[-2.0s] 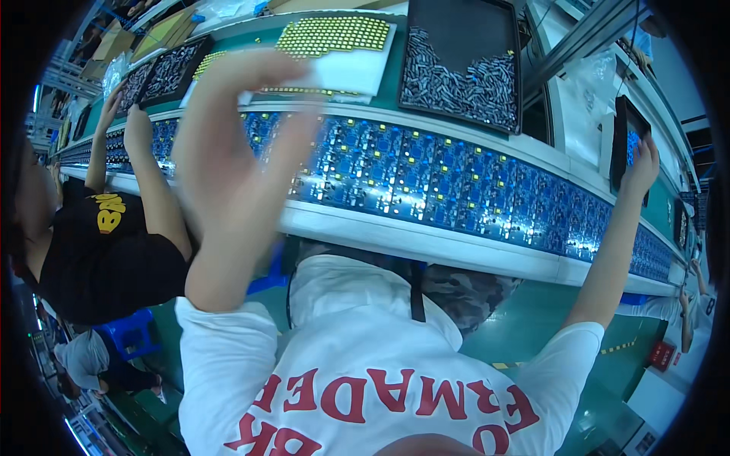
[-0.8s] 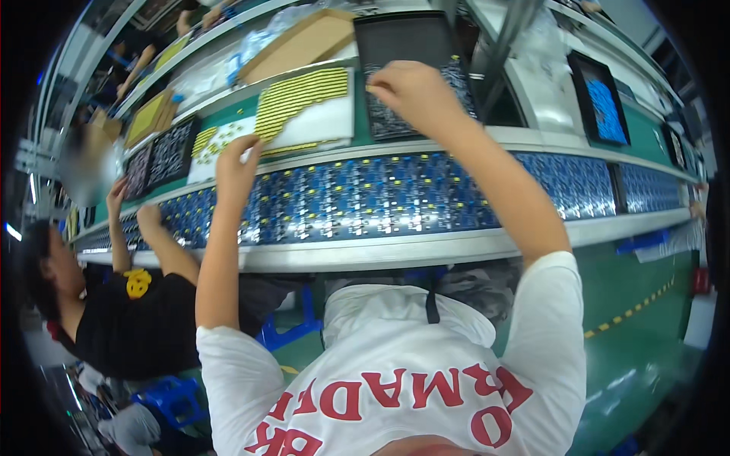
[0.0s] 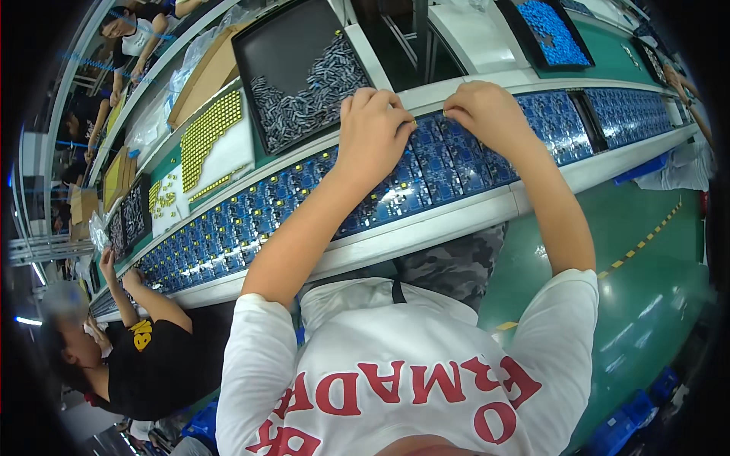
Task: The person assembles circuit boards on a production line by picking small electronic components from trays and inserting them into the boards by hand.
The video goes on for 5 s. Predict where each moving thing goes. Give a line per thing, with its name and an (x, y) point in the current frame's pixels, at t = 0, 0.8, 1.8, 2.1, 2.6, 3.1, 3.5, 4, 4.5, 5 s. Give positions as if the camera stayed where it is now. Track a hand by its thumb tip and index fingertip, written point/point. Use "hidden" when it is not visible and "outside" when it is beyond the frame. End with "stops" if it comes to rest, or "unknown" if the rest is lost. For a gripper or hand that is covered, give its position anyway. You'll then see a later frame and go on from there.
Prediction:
small yellow component: hidden hidden hidden hidden (199, 172) (398, 154) (419, 147) stops
small yellow component: hidden hidden hidden hidden (418, 91) (453, 133) (451, 134) (450, 134) (454, 136) (460, 140)
left hand: (409, 126)/(408, 122) (412, 123)/(409, 121) (203, 180)/(200, 173) (201, 182)/(198, 179) (199, 176)/(194, 173) (395, 159)/(394, 147) (421, 148)/(419, 142) (422, 148)/(419, 144) (356, 155)/(355, 142) (207, 202)/(206, 197)
right hand: (452, 112)/(453, 107) (449, 112)/(451, 109) (241, 134)/(243, 129) (236, 130)/(237, 130) (424, 97)/(422, 91) (459, 135)/(459, 130) (458, 136)/(457, 131) (459, 135)/(455, 130) (459, 134)/(455, 128) (468, 135)/(466, 130)

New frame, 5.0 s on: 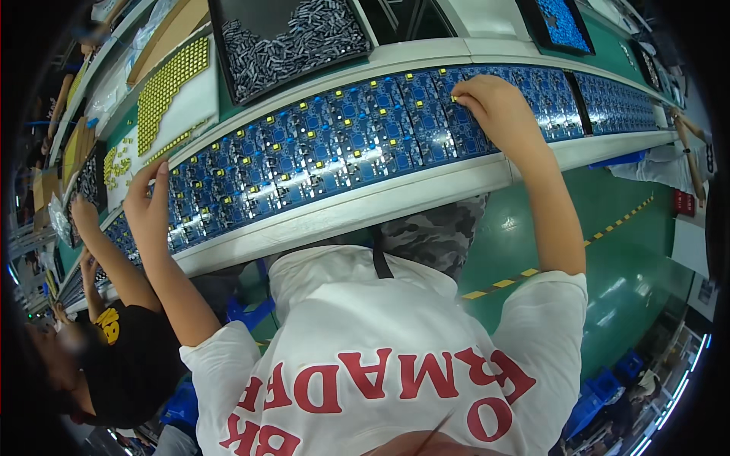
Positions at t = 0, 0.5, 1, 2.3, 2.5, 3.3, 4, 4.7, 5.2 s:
small yellow component: hidden hidden hidden (378, 138) (409, 135) (425, 134) stops
left hand: (164, 164)/(163, 159) (155, 182)/(155, 174) (171, 111)/(169, 103) (372, 145)/(374, 133) (401, 141)/(403, 131) (419, 133)/(417, 131) (313, 140)/(305, 126) (214, 171)/(211, 163) (191, 177)/(189, 170)
right hand: (462, 96)/(459, 90) (470, 82)/(473, 76) (216, 66)/(219, 66) (469, 132)/(462, 122) (469, 132)/(461, 122) (464, 133)/(457, 124) (469, 127)/(463, 119) (474, 127)/(468, 118) (481, 126)/(477, 110)

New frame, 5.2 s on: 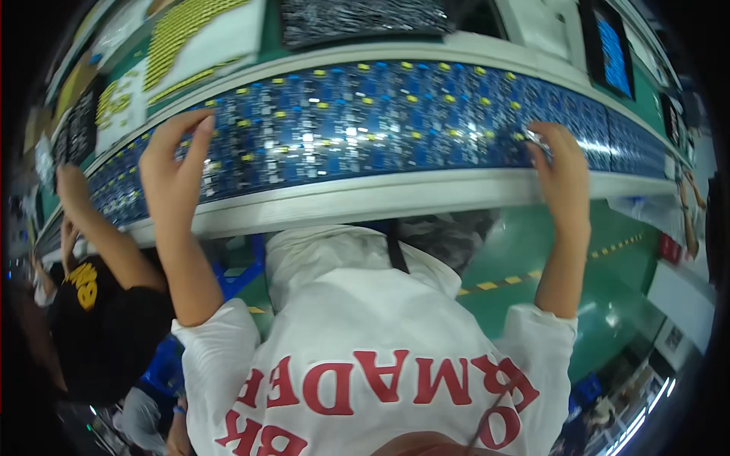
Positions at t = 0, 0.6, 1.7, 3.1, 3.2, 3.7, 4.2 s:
small yellow component: hidden hidden (504, 67) (533, 74) hidden hidden hidden
left hand: (207, 123)/(204, 114) (219, 19)/(217, 8) (488, 63)/(490, 50) (529, 72)/(527, 62) (531, 74)/(531, 64) (186, 37)/(185, 29) (213, 21)/(209, 20)
right hand: (534, 141)/(534, 124) outside/(267, 0) (551, 87)/(549, 79) (573, 88)/(571, 74) (579, 93)/(577, 81) (318, 3)/outside (246, 3)/(249, 4)

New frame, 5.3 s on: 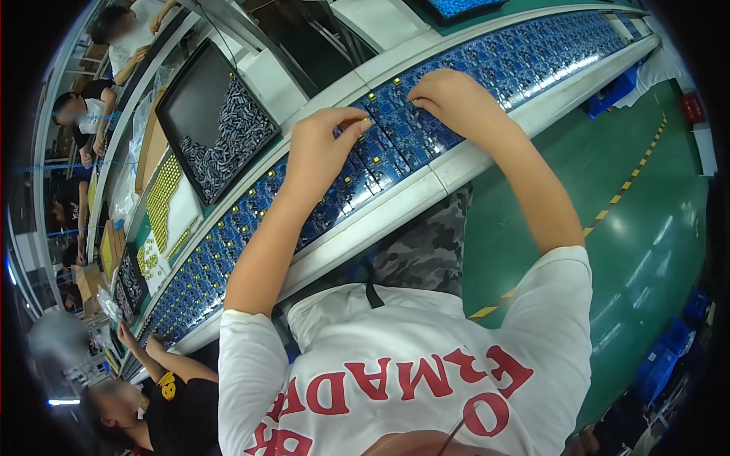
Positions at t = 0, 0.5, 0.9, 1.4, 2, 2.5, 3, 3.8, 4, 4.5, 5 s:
small yellow component: (367, 121) (389, 116) (389, 116) (391, 115) hidden hidden hidden (359, 135) stops
small yellow component: (412, 100) (411, 100) (394, 110) stops
small yellow component: hidden hidden hidden hidden hidden hidden hidden (315, 158) (339, 165) (359, 156) (364, 152)
small yellow component: hidden hidden hidden hidden hidden hidden (173, 161) (404, 132) (410, 133) (401, 137) (402, 138)
left hand: (365, 125)/(362, 116) (382, 117)/(379, 112) (384, 119)/(378, 113) (383, 119)/(378, 114) (208, 180)/(206, 176) (180, 189)/(178, 184) (180, 183)/(177, 178) (311, 168)/(311, 156) (337, 171)/(336, 161) (358, 162)/(357, 153) (361, 157)/(359, 150)
right hand: (419, 102)/(415, 95) (422, 95)/(409, 81) (426, 87)/(416, 76) unknown

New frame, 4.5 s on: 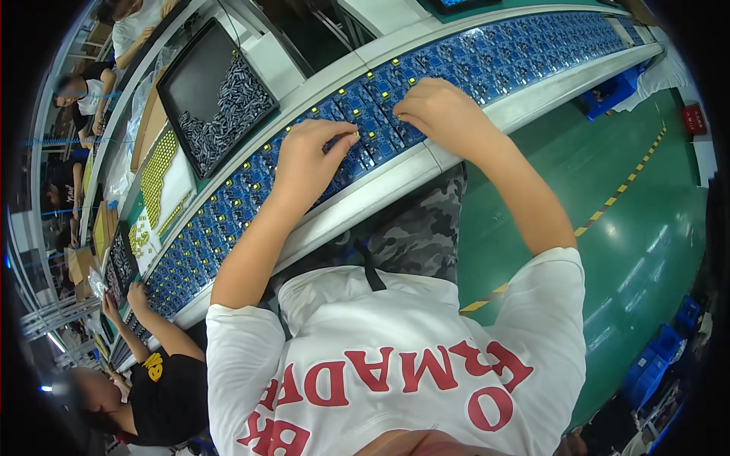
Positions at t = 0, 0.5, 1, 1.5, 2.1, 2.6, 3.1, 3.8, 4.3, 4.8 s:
small yellow component: (356, 133) (360, 129) (384, 113) (421, 103) (418, 100) hidden hidden hidden hidden hidden
small yellow component: hidden hidden hidden hidden hidden hidden hidden hidden (241, 105) (416, 55)
small yellow component: hidden hidden hidden hidden hidden hidden hidden (452, 23) (445, 41) (429, 36)
left hand: (354, 138)/(354, 130) (357, 134)/(356, 127) (379, 117)/(378, 109) (416, 104)/(413, 101) (413, 100)/(410, 95) (166, 191)/(162, 185) (170, 183)/(167, 177) (162, 183)/(160, 181) (235, 113)/(232, 105) (408, 60)/(408, 58)
right hand: (407, 117)/(403, 112) (410, 121)/(403, 114) (441, 100)/(436, 93) (476, 96)/(472, 87) (464, 86)/(460, 76) (218, 159)/(215, 155) (183, 162)/(184, 161) (453, 24)/(453, 18) (451, 42)/(448, 37) (447, 41)/(442, 40)

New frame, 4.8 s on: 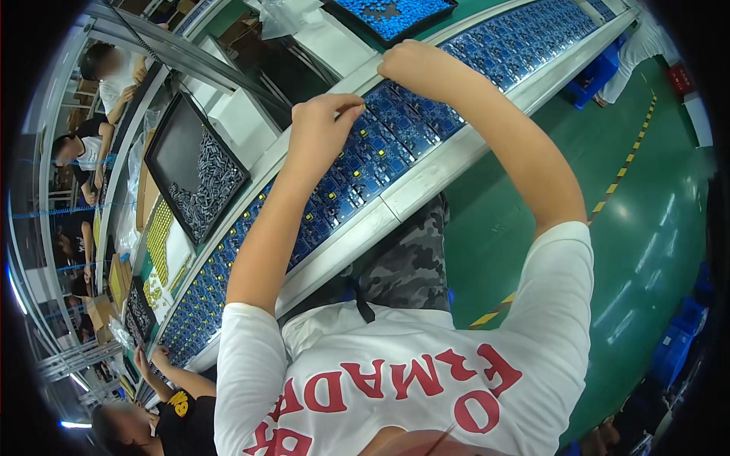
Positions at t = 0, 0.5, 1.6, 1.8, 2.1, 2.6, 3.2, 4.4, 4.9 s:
small yellow component: (381, 72) (384, 75) (387, 75) (388, 76) (393, 76) (401, 74) hidden hidden hidden
small yellow component: hidden hidden hidden hidden hidden hidden hidden (166, 271) (417, 75)
left hand: (358, 108)/(360, 105) (366, 96)/(361, 88) (361, 93)/(358, 89) (323, 105)/(322, 95) (174, 230)/(169, 224) (176, 269)/(167, 256) (173, 272)/(164, 261) (173, 276)/(170, 271) (164, 266)/(161, 261)
right hand: (401, 73)/(395, 73) (394, 73)/(391, 70) (402, 75)/(397, 76) (396, 75)/(393, 72) (398, 73)/(396, 68) (405, 71)/(402, 66) (415, 45)/(406, 41) (176, 273)/(179, 269) (416, 75)/(417, 66)

